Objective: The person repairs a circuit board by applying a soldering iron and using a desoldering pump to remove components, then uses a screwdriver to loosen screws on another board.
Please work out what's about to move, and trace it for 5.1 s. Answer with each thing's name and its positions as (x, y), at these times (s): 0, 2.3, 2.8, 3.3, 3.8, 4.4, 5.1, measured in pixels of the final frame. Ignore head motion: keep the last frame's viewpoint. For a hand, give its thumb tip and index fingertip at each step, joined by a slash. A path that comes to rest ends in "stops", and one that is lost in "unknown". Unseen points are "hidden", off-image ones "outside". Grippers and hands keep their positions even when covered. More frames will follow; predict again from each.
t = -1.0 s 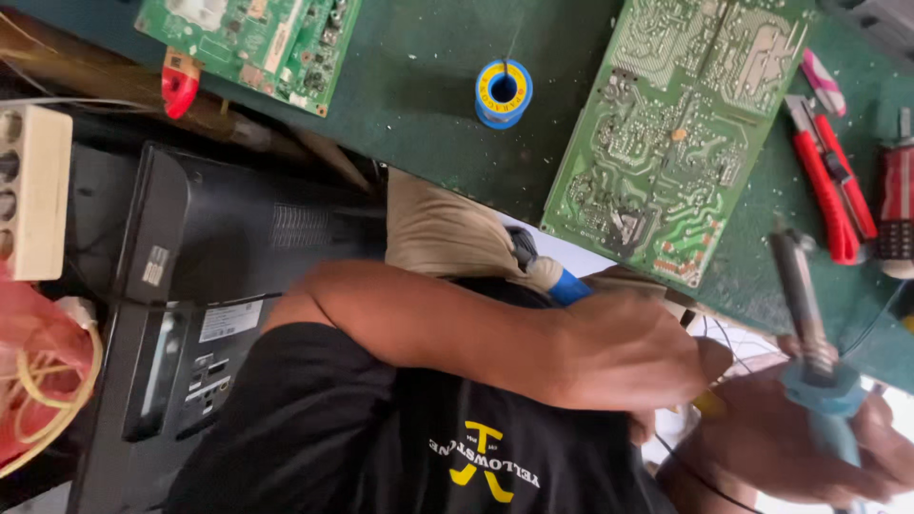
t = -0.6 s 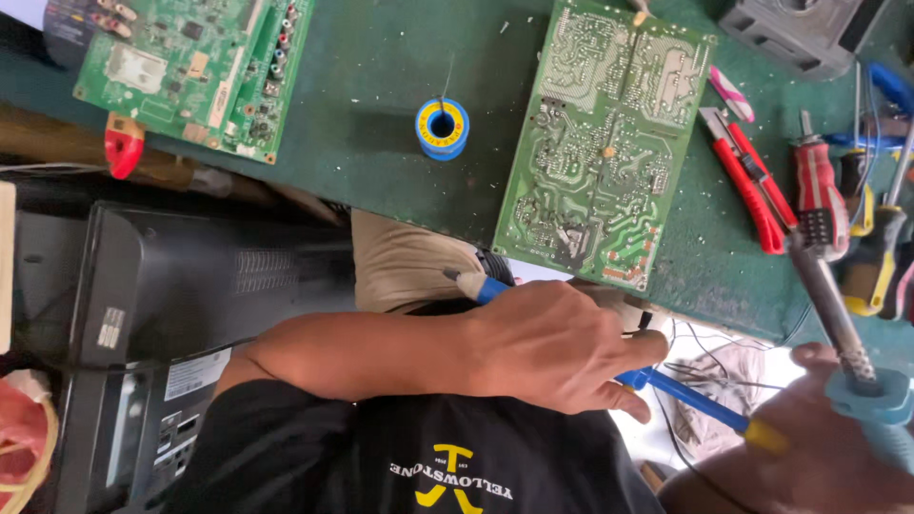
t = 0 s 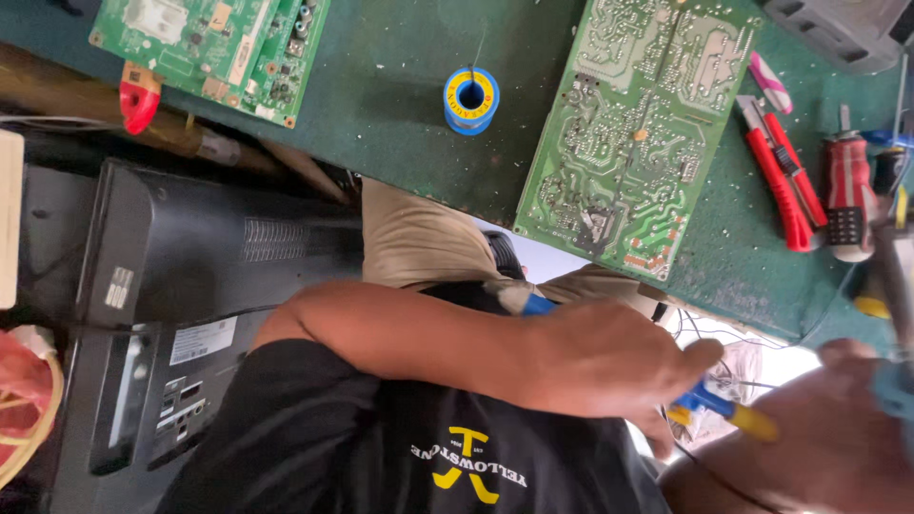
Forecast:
light blue soldering iron: (900, 364) (781, 288) (854, 313) outside (874, 295) (837, 316) (890, 319)
blue and yellow desoldering pump: (628, 360) hidden hidden (570, 176) (597, 107) (615, 126) (622, 128)
right hand: outside/(900, 421) (748, 385)/(719, 335) (770, 378)/(780, 354) (863, 356)/(904, 370) (724, 311)/(831, 356) (706, 329)/(766, 368) (719, 325)/(834, 379)

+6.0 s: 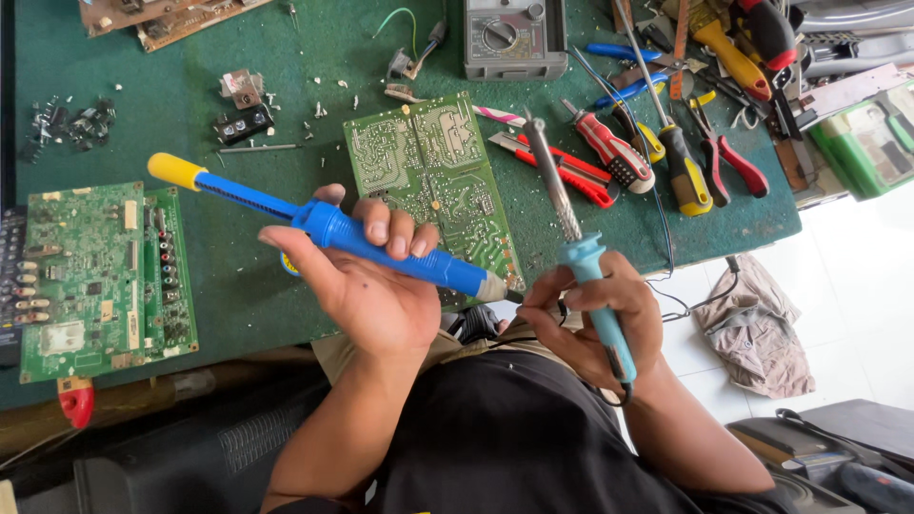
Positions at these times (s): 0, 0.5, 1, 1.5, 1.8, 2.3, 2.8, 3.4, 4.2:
light blue soldering iron: (580, 253) (614, 286) (600, 293) (597, 278) (577, 260) (611, 242) (627, 254) (615, 233) (639, 253)
blue and yellow desoldering pump: (350, 236) (383, 225) (394, 209) (387, 209) (351, 237) (361, 224) (374, 218) (337, 222) (290, 226)
left hand: (274, 246)/(343, 201) (314, 221)/(383, 200) (340, 192)/(409, 190) (326, 193)/(399, 181) (283, 251)/(360, 202) (287, 228)/(349, 191) (294, 213)/(353, 187) (263, 243)/(326, 188) (257, 199)/(285, 153)
right hand: (531, 318)/(581, 309) (537, 353)/(603, 342) (539, 369)/(605, 352) (537, 352)/(603, 328) (547, 351)/(602, 310) (556, 320)/(620, 302) (525, 318)/(605, 322) (527, 318)/(609, 300) (594, 356)/(637, 318)

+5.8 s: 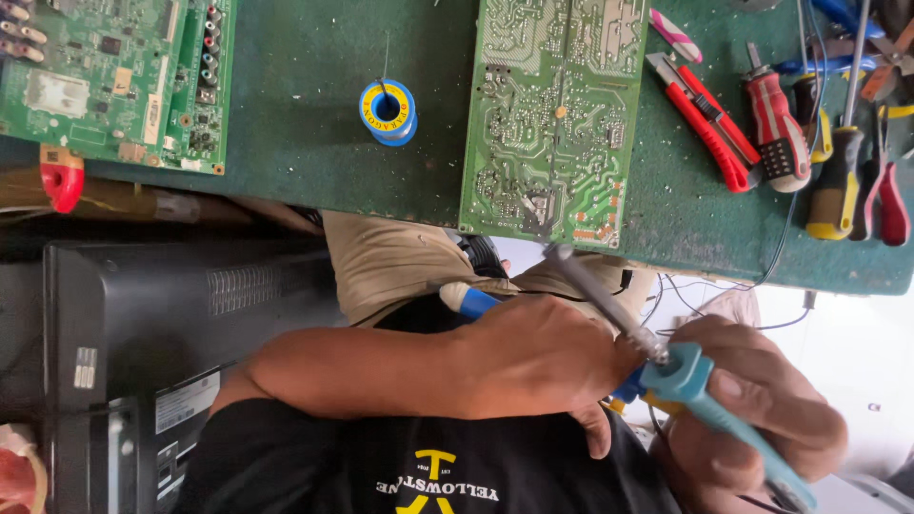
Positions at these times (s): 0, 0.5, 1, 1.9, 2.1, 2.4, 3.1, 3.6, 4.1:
light blue soldering iron: (676, 371) (838, 332) (716, 313) (669, 289) stops
blue and yellow desoldering pump: (586, 360) (343, 113) (481, 204) (520, 195) (519, 191) (521, 190) (526, 189) (522, 181) (407, 121)
blue solder wire spool: (387, 111) (387, 111) (507, 245) (539, 232) (541, 229) (541, 228) (545, 227) (545, 220) (451, 138)
left hand: (604, 460)/(630, 361) (405, 169)/(351, 97) (513, 264)/(492, 225) (550, 254)/(524, 228) (550, 251)/(523, 228) (553, 251)/(523, 229) (556, 248)/(531, 223) (555, 240)/(526, 213) (462, 157)/(430, 117)
right hand: (726, 382)/(726, 354) (865, 366)/(852, 341) (745, 346)/(755, 332) (690, 317)/(703, 303) (686, 319)/(700, 302) (681, 320)/(698, 301) stops

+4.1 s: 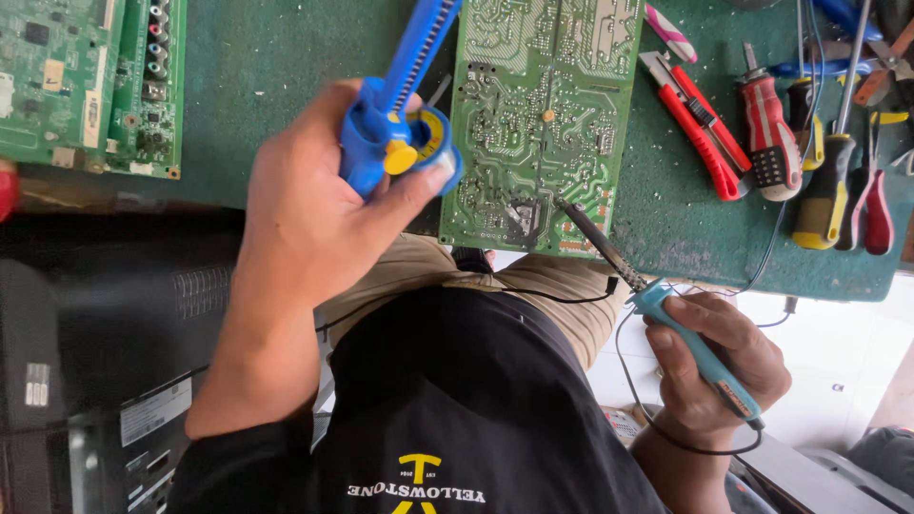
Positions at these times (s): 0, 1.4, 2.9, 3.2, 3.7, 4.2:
light blue soldering iron: (650, 297) (650, 300) (649, 301) (648, 300) (648, 300) (810, 363)
blue and yellow desoldering pump: (378, 128) (343, 139) (574, 124) (577, 123) (589, 125) (590, 146)
blue solder wire spool: (428, 146) hidden (387, 104) stops
left hand: (441, 170)/(406, 124) (302, 217)/(388, 105) (604, 219)/(611, 67) (611, 216)/(615, 69) (626, 217)/(629, 74) (619, 229)/(622, 86)
right hand: (659, 335)/(682, 315) (657, 339)/(678, 320) (656, 336)/(673, 319) (655, 335)/(671, 321) (653, 336)/(671, 322) (831, 418)/(839, 393)

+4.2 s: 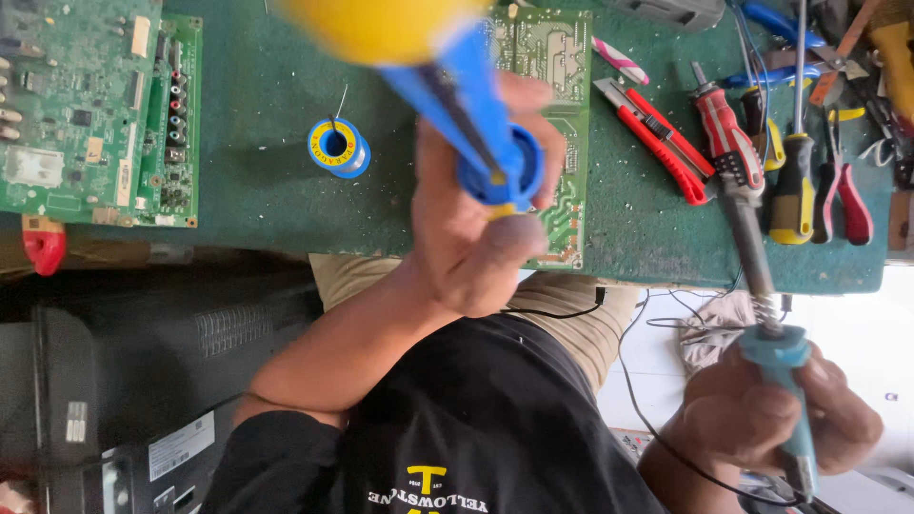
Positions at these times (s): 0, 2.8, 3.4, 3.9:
light blue soldering iron: (773, 346) (823, 306) (650, 285) (630, 284)
blue and yellow desoldering pump: (497, 160) (381, 117) (347, 123) (334, 152)
left hand: (531, 226)/(516, 110) (399, 154)/(354, 84) (360, 158)/(319, 97) (255, 175)/(381, 120)
right hand: (792, 396)/(807, 374) (793, 309)/(825, 312) (695, 325)/(696, 321) (676, 326)/(679, 314)

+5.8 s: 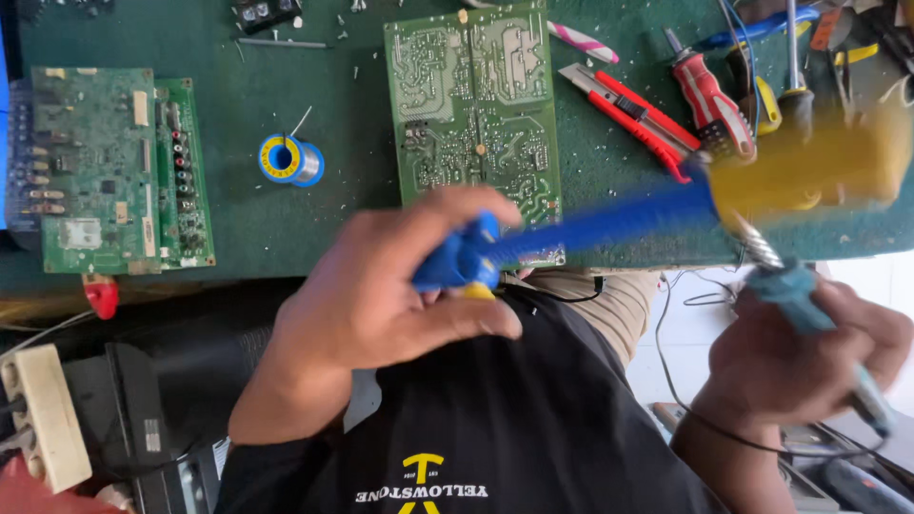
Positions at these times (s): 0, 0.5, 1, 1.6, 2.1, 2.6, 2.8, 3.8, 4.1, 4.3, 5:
light blue soldering iron: (781, 283) (623, 358) hidden outside outside outside outside hidden hidden hidden hidden
blue and yellow desoldering pump: (468, 257) (535, 347) (328, 156) (306, 114) stops
green and brown power circuit board: (478, 143) (478, 143) (478, 143) (478, 143) (494, 134) outside outside (500, 171) (487, 139) (484, 169) (472, 154)
long yellow and black screwdriver: (795, 91) (795, 91) (795, 91) (795, 91) (795, 91) (795, 91) (803, 91) (796, 313) (740, 325) (693, 362) (664, 382)
left hand: (510, 329)/(497, 219) (600, 435)/(590, 316) (364, 208)/(307, 124) (399, 230)/(388, 185) (443, 269)/(462, 258) outside outside (611, 133)/(615, 122) (602, 135)/(585, 129) (579, 106)/(570, 107) (566, 230)/(538, 170)
right hand: (845, 336)/(824, 307) (766, 419)/(746, 352) outside outside outside (769, 188)/(832, 129) (781, 182)/(831, 128) (771, 409)/(797, 374) (728, 413)/(760, 386) (697, 427)/(728, 408) (677, 448)/(702, 428)

